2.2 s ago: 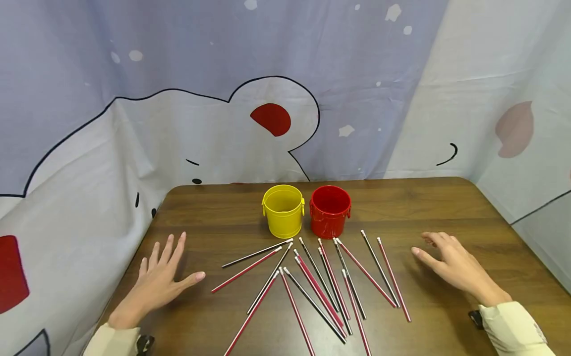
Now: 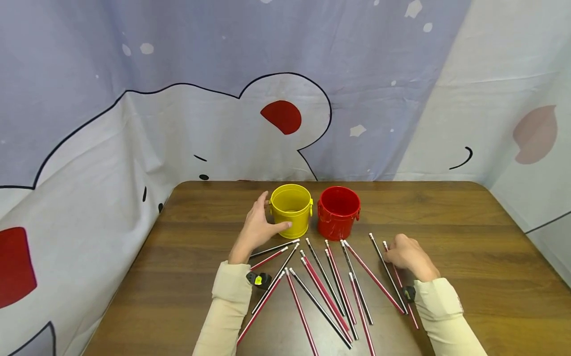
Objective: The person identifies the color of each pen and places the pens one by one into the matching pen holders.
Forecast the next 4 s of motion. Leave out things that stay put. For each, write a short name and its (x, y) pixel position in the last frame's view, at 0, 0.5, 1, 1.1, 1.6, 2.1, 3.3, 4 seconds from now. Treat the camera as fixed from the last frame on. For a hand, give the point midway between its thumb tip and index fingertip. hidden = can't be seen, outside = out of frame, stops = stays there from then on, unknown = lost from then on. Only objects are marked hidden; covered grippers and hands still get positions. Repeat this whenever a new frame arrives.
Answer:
red striped pencil with white eraser: (401, 285) (399, 282) (398, 281) (397, 278) (394, 265) (388, 243) (372, 220) (352, 202)
right hand: (390, 256) (388, 256) (386, 253) (385, 250) (384, 235) (385, 216) (376, 202) (355, 185)

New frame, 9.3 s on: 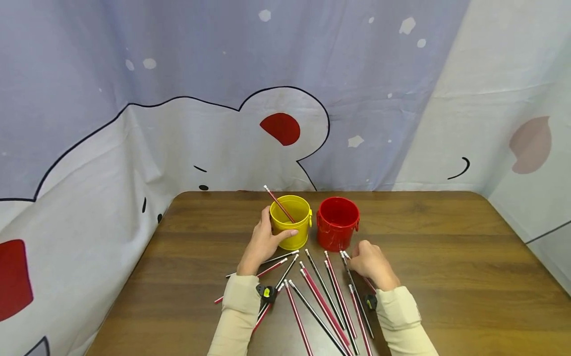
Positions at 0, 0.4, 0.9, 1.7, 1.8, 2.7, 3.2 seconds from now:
red striped pencil with white eraser: (372, 287) (371, 285) (371, 285) (374, 282) (375, 279) (366, 243) (364, 237)
right hand: (355, 262) (354, 264) (355, 263) (360, 252) (361, 250) (368, 227) (367, 222)

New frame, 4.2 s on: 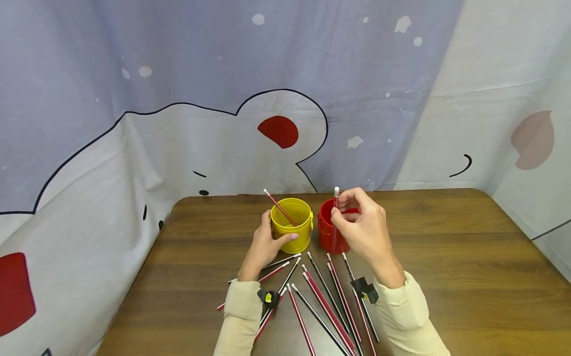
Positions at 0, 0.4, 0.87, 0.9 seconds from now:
red striped pencil with white eraser: (335, 222) (319, 210) (306, 199) (306, 198)
right hand: (336, 206) (318, 193) (307, 184) (307, 183)

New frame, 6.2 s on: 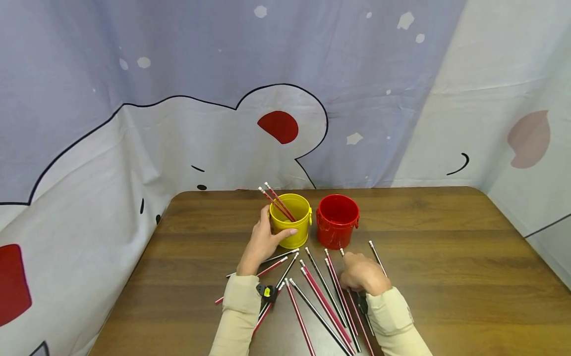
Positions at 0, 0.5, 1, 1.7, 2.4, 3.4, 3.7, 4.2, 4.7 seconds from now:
red striped pencil with white eraser: (365, 325) (361, 324) (362, 326) (358, 321) (354, 316) (342, 280) (341, 272) (340, 261) (338, 252)
right hand: (348, 279) (342, 268) (345, 279) (339, 276) (336, 273) (333, 247) (333, 239) (336, 229) (338, 225)

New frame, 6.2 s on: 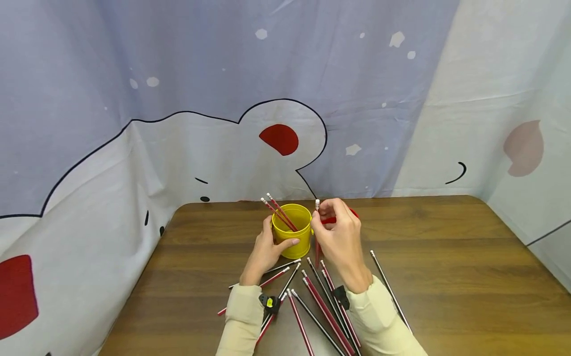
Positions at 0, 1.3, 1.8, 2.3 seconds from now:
red striped pencil with white eraser: (318, 235) (299, 197) (296, 198) (294, 202)
right hand: (317, 211) (298, 175) (293, 176) (291, 183)

